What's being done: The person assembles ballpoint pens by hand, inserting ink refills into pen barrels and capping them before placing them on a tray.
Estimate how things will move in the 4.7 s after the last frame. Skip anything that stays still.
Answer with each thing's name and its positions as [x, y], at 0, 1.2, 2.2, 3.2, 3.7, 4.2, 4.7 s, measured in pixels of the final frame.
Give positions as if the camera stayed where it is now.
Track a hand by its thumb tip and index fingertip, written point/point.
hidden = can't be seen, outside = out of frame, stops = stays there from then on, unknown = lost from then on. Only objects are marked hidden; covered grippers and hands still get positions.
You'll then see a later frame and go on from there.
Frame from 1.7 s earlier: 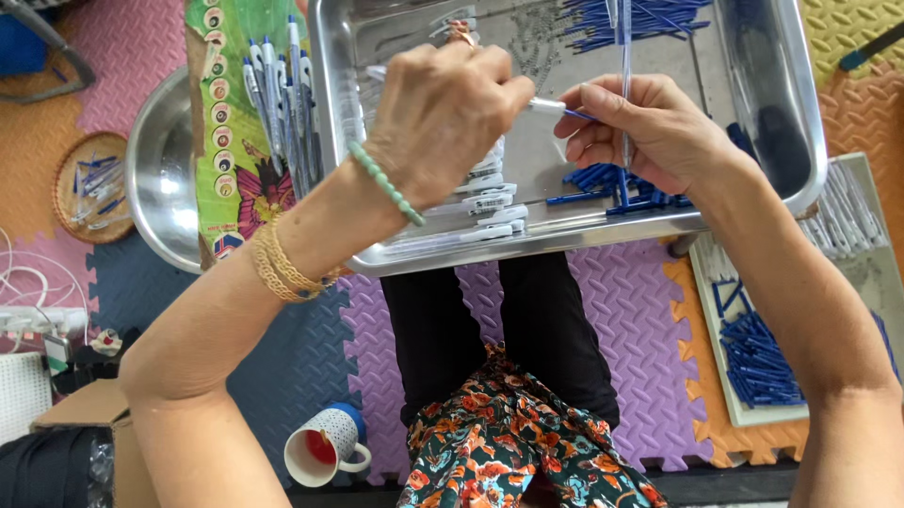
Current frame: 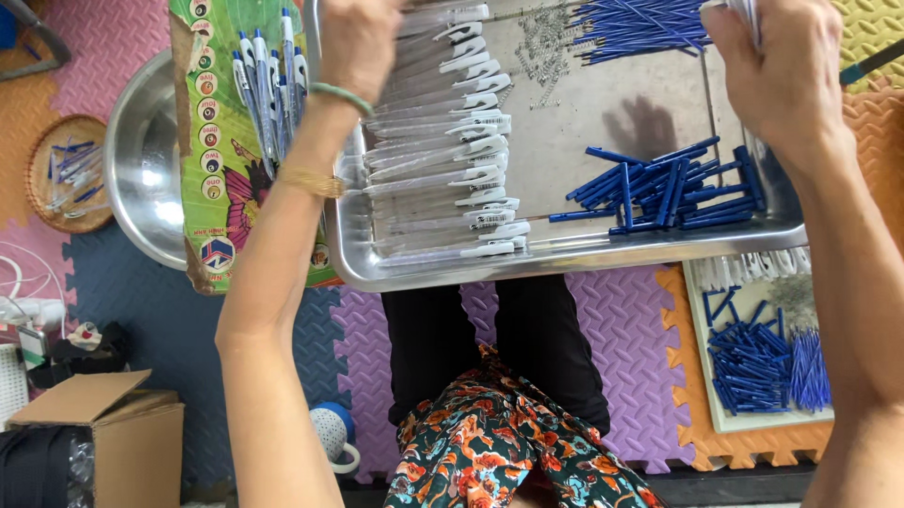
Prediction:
clear pen with blue top: [746, 17] hidden [591, 64] [632, 131] [594, 46] [825, 36] [698, 54]
clear pen with white clip: hidden [247, 84] [425, 135] [448, 148] [493, 179] [490, 213] [490, 200]
blue pen plunger tube: hidden hidden [408, 43] [467, 53] [534, 97] [731, 84] hidden
left hand: [395, 28]/outside [255, 126]/[256, 117] [431, 154]/[445, 114] [459, 167]/[472, 116] [503, 195]/[528, 113] [502, 227]/[544, 157] [509, 206]/[555, 146]
right hand: [715, 21]/[743, 19] outside [437, 114]/[456, 102] [500, 107]/[503, 117] [544, 86]/[519, 99] [778, 25]/[766, 44] [660, 86]/[635, 75]

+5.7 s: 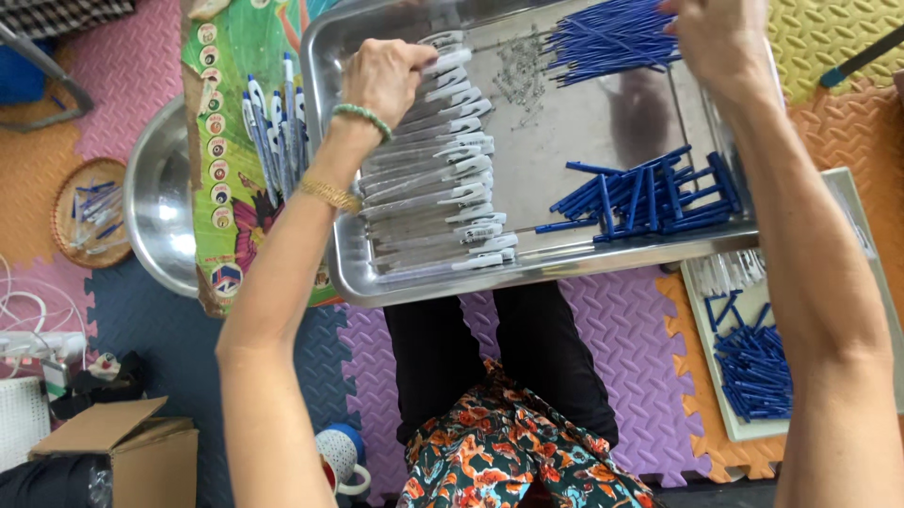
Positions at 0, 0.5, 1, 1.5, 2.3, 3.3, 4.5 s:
clear pen with blue top: [737, 29] [777, 10] [756, 149] [729, 163] [605, 125] [651, 114] [644, 57]
clear pen with white clip: hidden hidden [262, 136] [303, 120] [456, 182] [462, 194] [453, 200]
blue pen plunger tube: hidden hidden hidden hidden [487, 79] [488, 104] hidden
left hand: [412, 71]/[428, 72] [348, 38]/[353, 55] [255, 164]/[258, 153] [320, 140]/[319, 123] [453, 207]/[470, 147] [464, 212]/[477, 160] [459, 209]/[489, 140]
right hand: outside [744, 9]/[709, 26] [768, 70]/[727, 85] [788, 104]/[715, 119] [471, 161]/[493, 151] [532, 118]/[526, 151] [621, 119]/[621, 125]

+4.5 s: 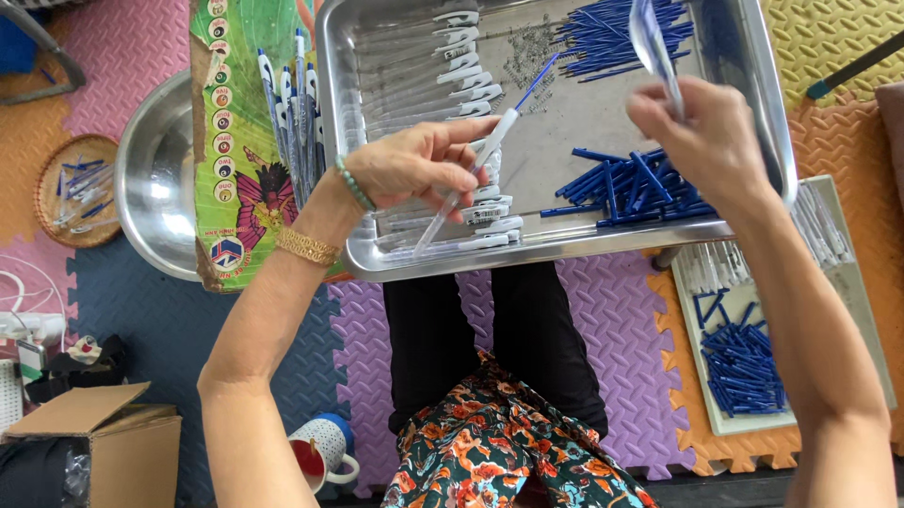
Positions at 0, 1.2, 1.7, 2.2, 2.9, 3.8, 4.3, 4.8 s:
clear pen with blue top: [657, 49] hidden [726, 34] [673, 49] [711, 96] [604, 129] [597, 140] [543, 276]
clear pen with white clip: [466, 181] [424, 71] [408, 59] [401, 46] hidden hidden hidden hidden
clear pen with white clip: hidden hidden hidden hidden [281, 119] [439, 169] [456, 173] [457, 188]
blue pen plunger tube: hidden hidden hidden hidden hidden [438, 85] [463, 95] [471, 105]
left hand: [474, 189]/[503, 124] [432, 65]/[442, 53] [300, 78]/[300, 54] [381, 51]/[371, 68] [292, 130]/[279, 123] [455, 192]/[452, 139] [473, 196]/[469, 141] [474, 201]/[470, 158]
right hand: [633, 108]/[631, 115] outside/[689, 9] [697, 49]/[687, 42] [654, 92]/[641, 89] [662, 132]/[645, 132] [480, 157]/[494, 147] [474, 159]/[486, 150] [480, 202]/[478, 209]

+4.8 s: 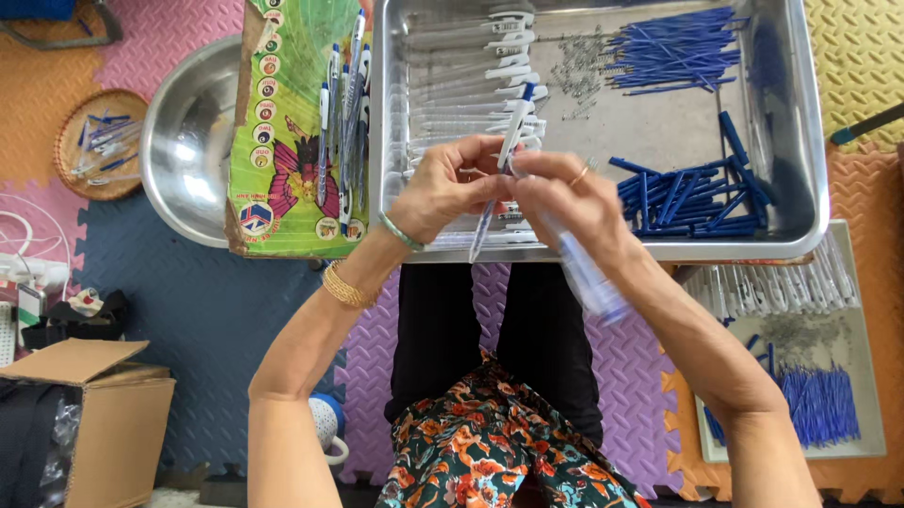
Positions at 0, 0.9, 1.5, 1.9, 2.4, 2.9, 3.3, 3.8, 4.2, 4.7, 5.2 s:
clear pen with blue top: [579, 265] [824, 53] [637, 78] [692, 68] hidden hidden hidden [669, 84] [735, 88] [718, 126] [673, 144]
clear pen with white clip: [501, 172] [508, 228] [542, 111] [536, 25] [525, 41] [459, 54] [478, 26] hidden hidden hidden hidden
clear pen with white clip: hidden hidden hidden hidden hidden hidden hidden [321, 146] [321, 140] [444, 121] [516, 158]
thin blue ink refill: hidden [482, 264] [561, 148] [624, 56] hidden hidden hidden hidden hidden hidden hidden
blue pen plunger tube: [528, 92] [720, 87] hidden hidden hidden hidden hidden hidden hidden hidden hidden
blue pen plunger tube: hidden hidden hidden hidden hidden hidden hidden hidden hidden [455, 42] [549, 83]
left hand: [518, 186]/[517, 145] [521, 241]/[560, 164] [564, 104]/[565, 100] [557, 25]/[543, 31] [504, 41]/[554, 28] [462, 57]/[471, 44] [458, 42]/[481, 17] [331, 105]/[321, 107] [330, 130]/[329, 115] [452, 135]/[453, 65] [525, 172]/[537, 130]
right hand: [525, 186]/[523, 192] [773, 47]/[732, 70] [615, 76]/[571, 101] [652, 69]/[646, 70] unknown

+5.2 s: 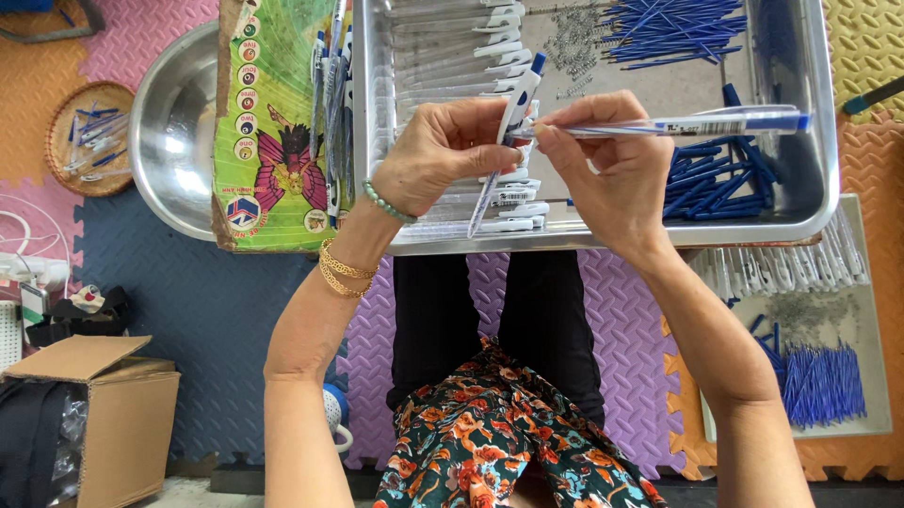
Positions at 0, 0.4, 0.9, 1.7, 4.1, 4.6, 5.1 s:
clear pen with blue top: [671, 127] [673, 127] [682, 200] [799, 85] hidden hidden [827, 37]
clear pen with white clip: [506, 145] [509, 147] [520, 155] [530, 205] [460, 24] [456, 19] hidden
blue pen plunger tube: [538, 63] [541, 68] [560, 73] [777, 49] [696, 134] stops
left hand: [515, 161]/[527, 115] [525, 164]/[531, 118] [541, 159]/[548, 130] [548, 212]/[587, 144] [477, 26]/[484, 21] [442, 19]/outside unknown
right hand: [541, 130]/[559, 123] [543, 130]/[564, 126] [558, 141]/[562, 152] outside/[826, 4] unknown

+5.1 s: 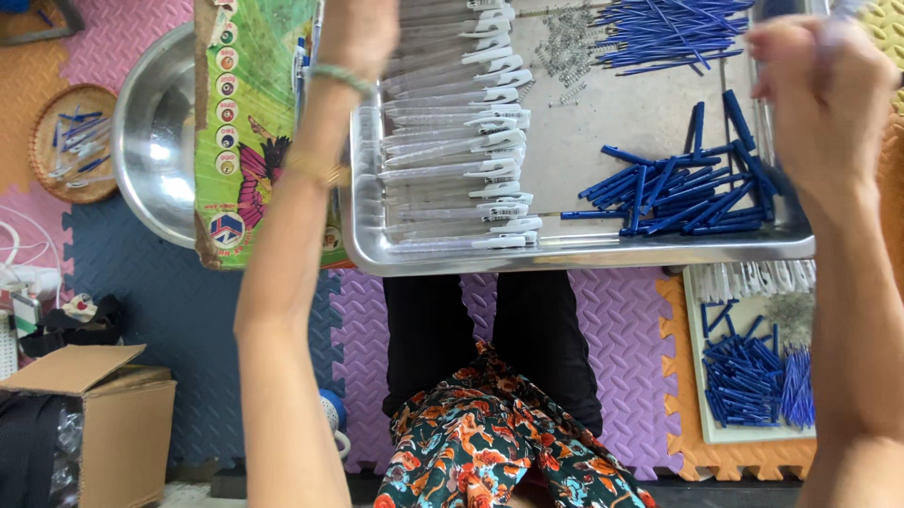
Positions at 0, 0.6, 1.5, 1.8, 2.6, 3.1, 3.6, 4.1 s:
clear pen with blue top: [836, 28] [760, 147] [728, 154] [642, 131] [635, 140] [545, 254] [616, 105] outside
clear pen with white clip: hidden [303, 89] [308, 106] [437, 149] [466, 167] [476, 166] [478, 216] [481, 260]
blue pen plunger tube: hidden hidden [268, 10] [446, 57] [477, 70] [492, 72] [521, 101] [555, 136]
right hand: [778, 27]/[757, 83] [715, 140]/[671, 152] [601, 159]/[597, 149] [504, 140]/[515, 128] [496, 145]/[505, 136] [487, 173]/[479, 176] [529, 137]/[505, 121] [590, 70]/[571, 102]

